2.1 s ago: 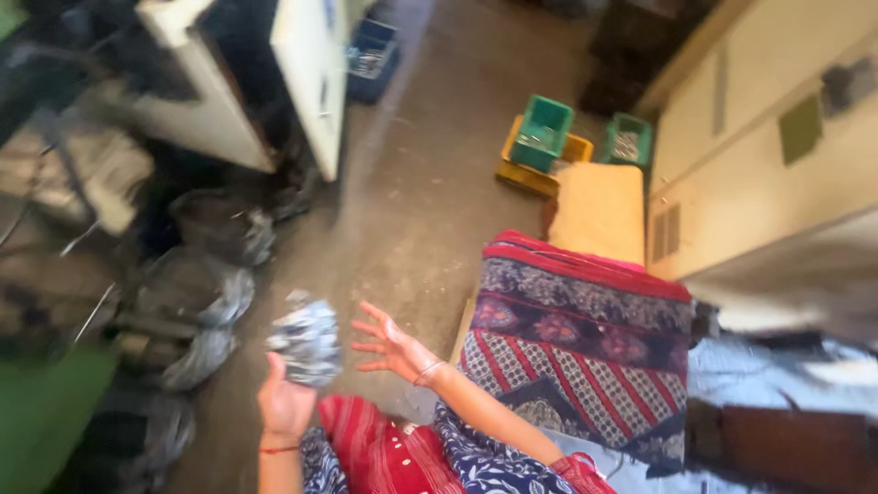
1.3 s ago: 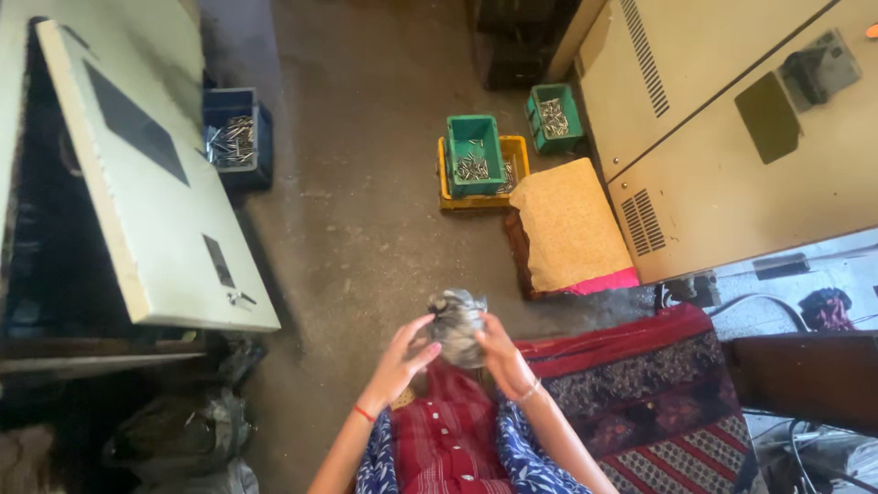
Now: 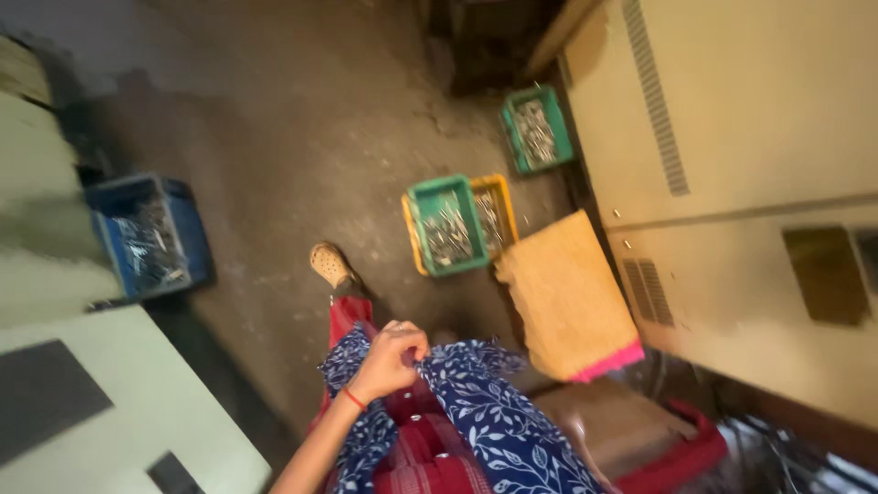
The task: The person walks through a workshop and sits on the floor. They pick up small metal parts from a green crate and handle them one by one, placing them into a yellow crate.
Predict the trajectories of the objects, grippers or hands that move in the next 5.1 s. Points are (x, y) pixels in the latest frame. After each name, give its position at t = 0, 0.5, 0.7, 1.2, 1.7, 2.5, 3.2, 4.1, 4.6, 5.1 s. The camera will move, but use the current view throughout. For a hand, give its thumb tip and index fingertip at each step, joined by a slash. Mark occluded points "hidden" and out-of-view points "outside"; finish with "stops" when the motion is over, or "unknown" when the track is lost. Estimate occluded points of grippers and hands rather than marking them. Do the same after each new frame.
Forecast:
flat metal gauge: hidden hidden hidden outside outside outside (101, 95) outside (450, 453) (440, 389)
left hand: (419, 366)/(417, 356) (237, 205)/(237, 184) (182, 110)/(177, 93) outside/(51, 2) outside outside (197, 133)/(195, 151) (517, 399)/(487, 410) (502, 449)/(500, 450) (471, 378)/(470, 375)
right hand: (551, 396)/(549, 394) (322, 113)/(322, 107) (263, 18)/(262, 15) outside outside outside (134, 143)/(163, 155) (434, 482)/outside (538, 470)/(542, 475) (447, 379)/(451, 384)

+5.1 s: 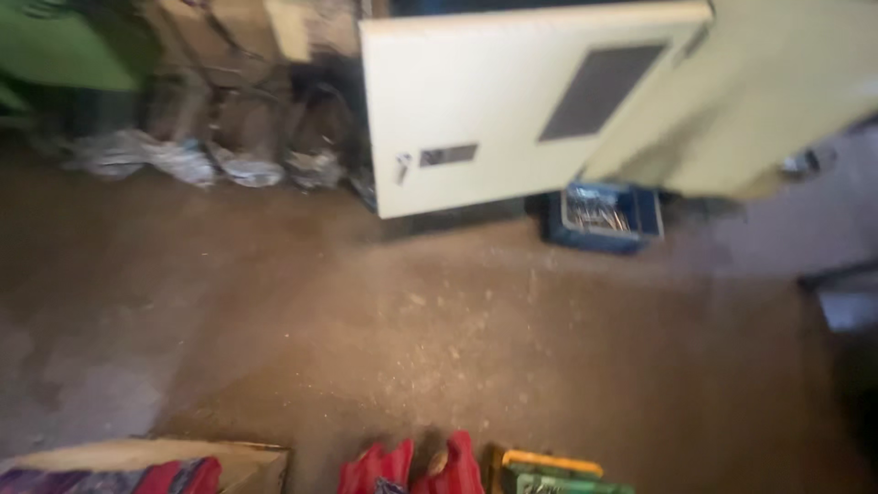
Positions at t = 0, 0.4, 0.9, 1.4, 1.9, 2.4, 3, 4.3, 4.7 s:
flat metal gauge: (430, 428) (432, 428) outside (483, 430) (493, 418) (472, 477) outside outside outside
left hand: (365, 458)/(364, 457) (427, 335)/(428, 330) outside/(506, 467) (462, 393)/(483, 394) (483, 392)/(484, 387) (454, 431)/(458, 430) (557, 476)/(557, 480) (537, 470)/(543, 477) (547, 455)/(558, 466)
right hand: (404, 434)/(387, 433) (450, 417)/(420, 417) outside/(512, 474) (515, 452)/(517, 447) (515, 430)/(517, 426) outside outside (514, 491)/(518, 482) (565, 493)/(554, 490)

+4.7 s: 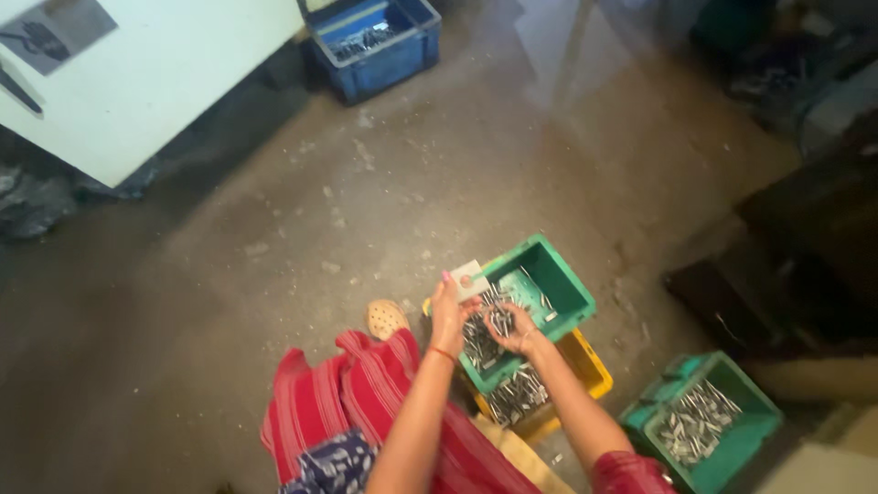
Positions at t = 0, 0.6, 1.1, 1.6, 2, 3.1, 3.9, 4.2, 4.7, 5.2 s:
flat metal gauge: (466, 280) (510, 279) (520, 314) (530, 345) (530, 344) (527, 347) (517, 338) (520, 336) (531, 346) (521, 340)
handful of small steel pins: (499, 318) (505, 318) (511, 338) (514, 358) (516, 358) (516, 364) (510, 361) (510, 357) (517, 361) (511, 356)
left hand: (445, 273)/(465, 275) (491, 275)/(516, 284) (506, 303)/(517, 317) (521, 321)/(527, 340) (516, 318)/(526, 337) (519, 323)/(532, 341) (505, 318)/(521, 336) (509, 316)/(522, 334) (521, 322)/(536, 342) (503, 315)/(519, 333)
right hand: (496, 294)/(487, 301) (511, 313)/(503, 309) (567, 308)/(573, 287) (558, 350)/(548, 342) (558, 347)/(549, 342) (545, 352)/(539, 343) (533, 357)/(530, 349) (573, 330)/(560, 326) (554, 350)/(548, 342) (552, 377)/(555, 366)

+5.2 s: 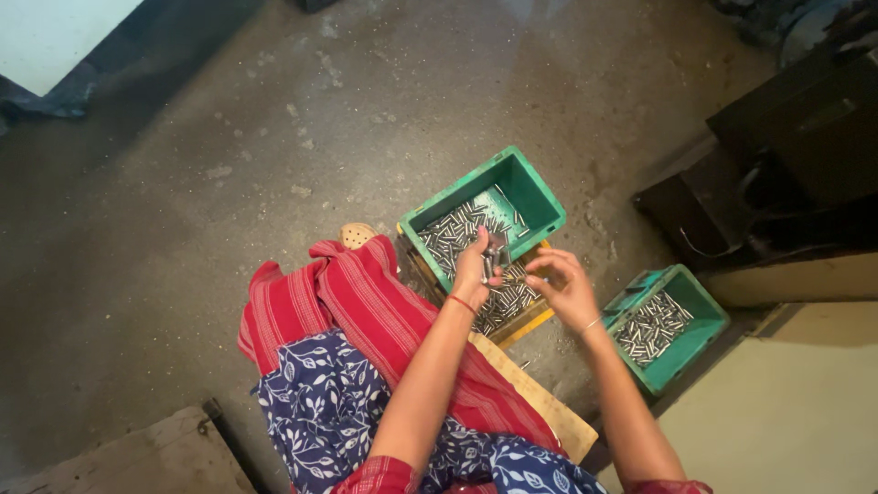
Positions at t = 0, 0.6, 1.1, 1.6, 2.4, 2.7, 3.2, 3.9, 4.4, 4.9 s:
flat metal gauge: (498, 251) (502, 255) (508, 258) (498, 252) (508, 259) (513, 264) (502, 251) (510, 260) (512, 261) (497, 249)
left hand: (480, 227)/(496, 244) (491, 232)/(503, 252) (495, 232)/(507, 251) (484, 230)/(497, 247) (504, 236)/(510, 261) (509, 239)/(513, 262) (488, 231)/(497, 251) (504, 235)/(514, 256) (503, 234)/(510, 254) (485, 231)/(500, 244)
right hand: (529, 280)/(532, 270) (526, 262)/(525, 244) (530, 267)/(525, 259) (511, 280)/(510, 260) (524, 272)/(526, 264) (521, 273)/(522, 267) (501, 275)/(501, 257) (538, 260)/(529, 258) (527, 266)/(524, 259) (490, 285)/(493, 275)

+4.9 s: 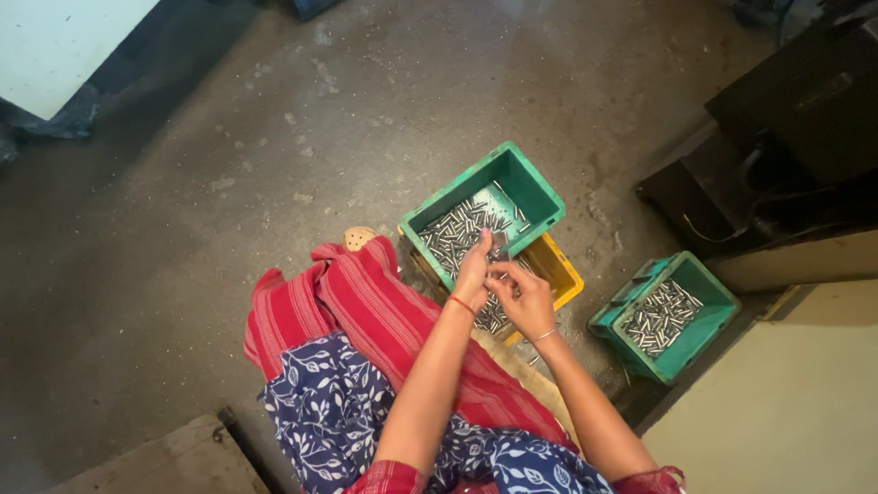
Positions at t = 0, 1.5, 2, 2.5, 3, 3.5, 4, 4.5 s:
flat metal gauge: (498, 247) (488, 238) (498, 246) (505, 250) (486, 235) (498, 241) (490, 240) (482, 237)
left hand: (485, 229)/(501, 242) (471, 222)/(487, 232) (485, 224)/(500, 237) (496, 227)/(506, 244) (465, 219)/(486, 227) (484, 221)/(498, 230) (476, 218)/(494, 230) (464, 218)/(482, 231)
right hand: (492, 284)/(494, 273) (488, 269)/(497, 263) (522, 243)/(512, 235) (520, 252)/(514, 244) (497, 269)/(501, 256) (520, 243)/(515, 233) (545, 248)/(536, 246) (495, 267)/(501, 259)

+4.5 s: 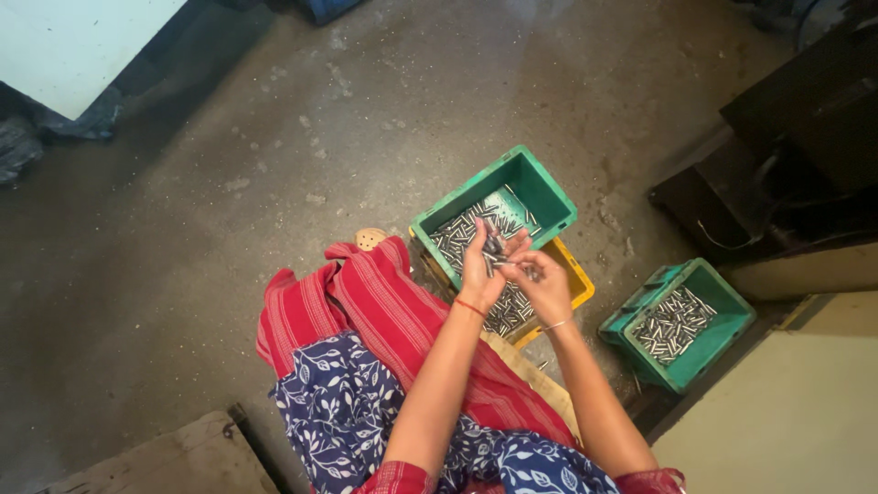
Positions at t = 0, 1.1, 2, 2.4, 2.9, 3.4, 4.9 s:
flat metal gauge: (494, 240) (512, 251) (503, 247) (514, 252) (508, 239) (506, 250) (509, 254)
left hand: (476, 221)/(494, 235) (505, 229)/(518, 239) (491, 225)/(508, 234) (498, 226)/(523, 236) (488, 224)/(511, 235) (494, 229)/(522, 234) (494, 229)/(518, 233)
right hand: (507, 270)/(513, 262) (526, 250)/(523, 242) (528, 257)/(523, 249) (533, 261)/(527, 257) (499, 272)/(511, 261) (532, 255)/(528, 243) (530, 266)/(525, 257)

